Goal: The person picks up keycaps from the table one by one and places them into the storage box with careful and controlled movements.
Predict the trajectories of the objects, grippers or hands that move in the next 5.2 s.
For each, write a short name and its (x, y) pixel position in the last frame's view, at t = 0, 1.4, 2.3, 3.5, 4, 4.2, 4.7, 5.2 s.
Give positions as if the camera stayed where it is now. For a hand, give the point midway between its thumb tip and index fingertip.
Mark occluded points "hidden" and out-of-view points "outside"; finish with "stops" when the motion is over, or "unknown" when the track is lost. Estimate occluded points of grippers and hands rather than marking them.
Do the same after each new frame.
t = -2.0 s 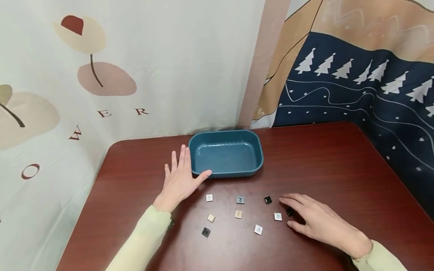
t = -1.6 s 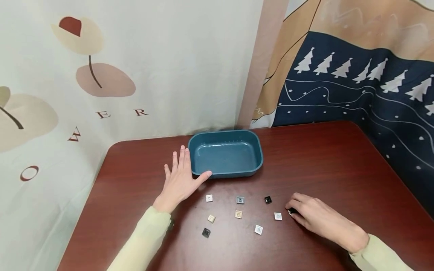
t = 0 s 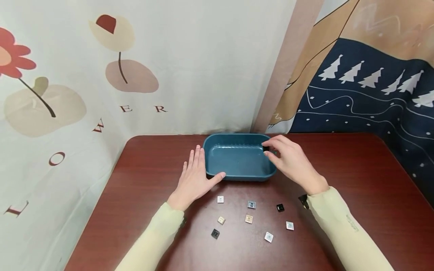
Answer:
black keycap: (266, 149) (254, 165) stops
black keycap: (280, 208) (280, 208) (280, 208) (291, 198) (298, 180) (295, 175) (284, 158) (271, 148)
right hand: (259, 150) (268, 166) (272, 204) (283, 200) (289, 182) (287, 177) (277, 161) (262, 150)

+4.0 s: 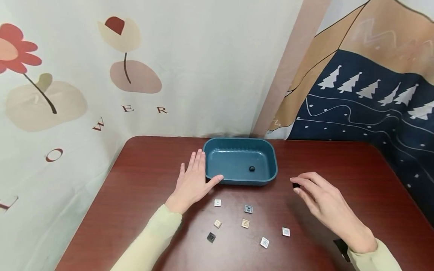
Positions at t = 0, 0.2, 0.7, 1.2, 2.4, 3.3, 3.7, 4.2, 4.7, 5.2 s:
black keycap: (296, 185) (293, 180) (283, 163) (270, 153) (249, 165) (248, 177) stops
white keycap: (286, 232) (286, 232) (286, 232) (286, 232) (286, 232) (286, 232) (286, 232) (285, 233) (286, 229) (283, 207)
right hand: (287, 186) (285, 181) (276, 165) (262, 154) (240, 165) (266, 200) (271, 228) (276, 236) (276, 230) (271, 209)

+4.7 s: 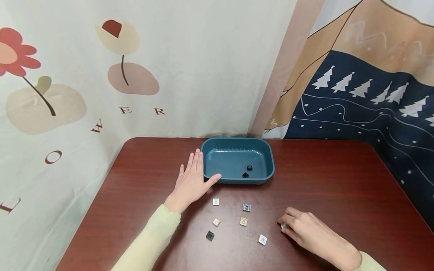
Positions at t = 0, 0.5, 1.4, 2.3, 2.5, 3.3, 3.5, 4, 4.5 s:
white keycap: (283, 227) (280, 205) (265, 162) (242, 157) (241, 158) (241, 165) (240, 171) stops
right hand: (274, 228) (268, 207) (258, 162) (235, 158) (233, 160) (233, 164) (232, 163) (236, 160) (240, 172)

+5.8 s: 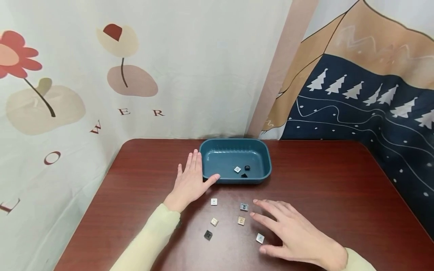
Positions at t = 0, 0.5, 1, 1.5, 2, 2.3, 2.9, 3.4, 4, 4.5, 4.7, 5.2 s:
white keycap: (260, 238) (260, 238) (261, 232) (262, 225) (264, 218) (264, 204) (256, 165) (250, 154) (245, 160) (244, 163) (244, 162) (247, 159)
right hand: (249, 233) (248, 247) (250, 246) (251, 249) (255, 218) (257, 203) (250, 167) (243, 156) (237, 162) (236, 163) (237, 161) (242, 163)

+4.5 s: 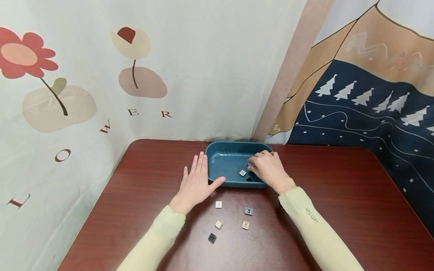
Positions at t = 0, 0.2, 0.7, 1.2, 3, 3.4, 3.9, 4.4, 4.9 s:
beige keycap: (245, 225) (245, 225) (245, 225) (245, 225) (245, 226) (248, 217) (255, 196) (258, 177) (258, 163)
right hand: (242, 166) (243, 164) (248, 166) (239, 193) (240, 229) (242, 219) (248, 200) (251, 180) (250, 165)

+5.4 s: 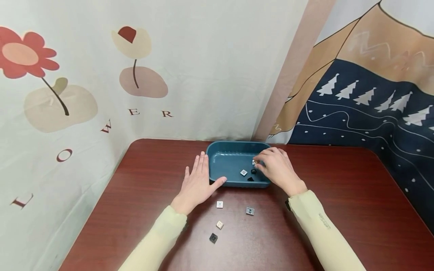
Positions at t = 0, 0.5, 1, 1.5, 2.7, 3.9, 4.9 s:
blue-gray keycap: (250, 211) (250, 211) (250, 211) (250, 211) (250, 211) (251, 216) (258, 196)
right hand: (249, 164) (247, 164) (248, 161) (249, 171) (242, 215) (249, 215) (250, 195)

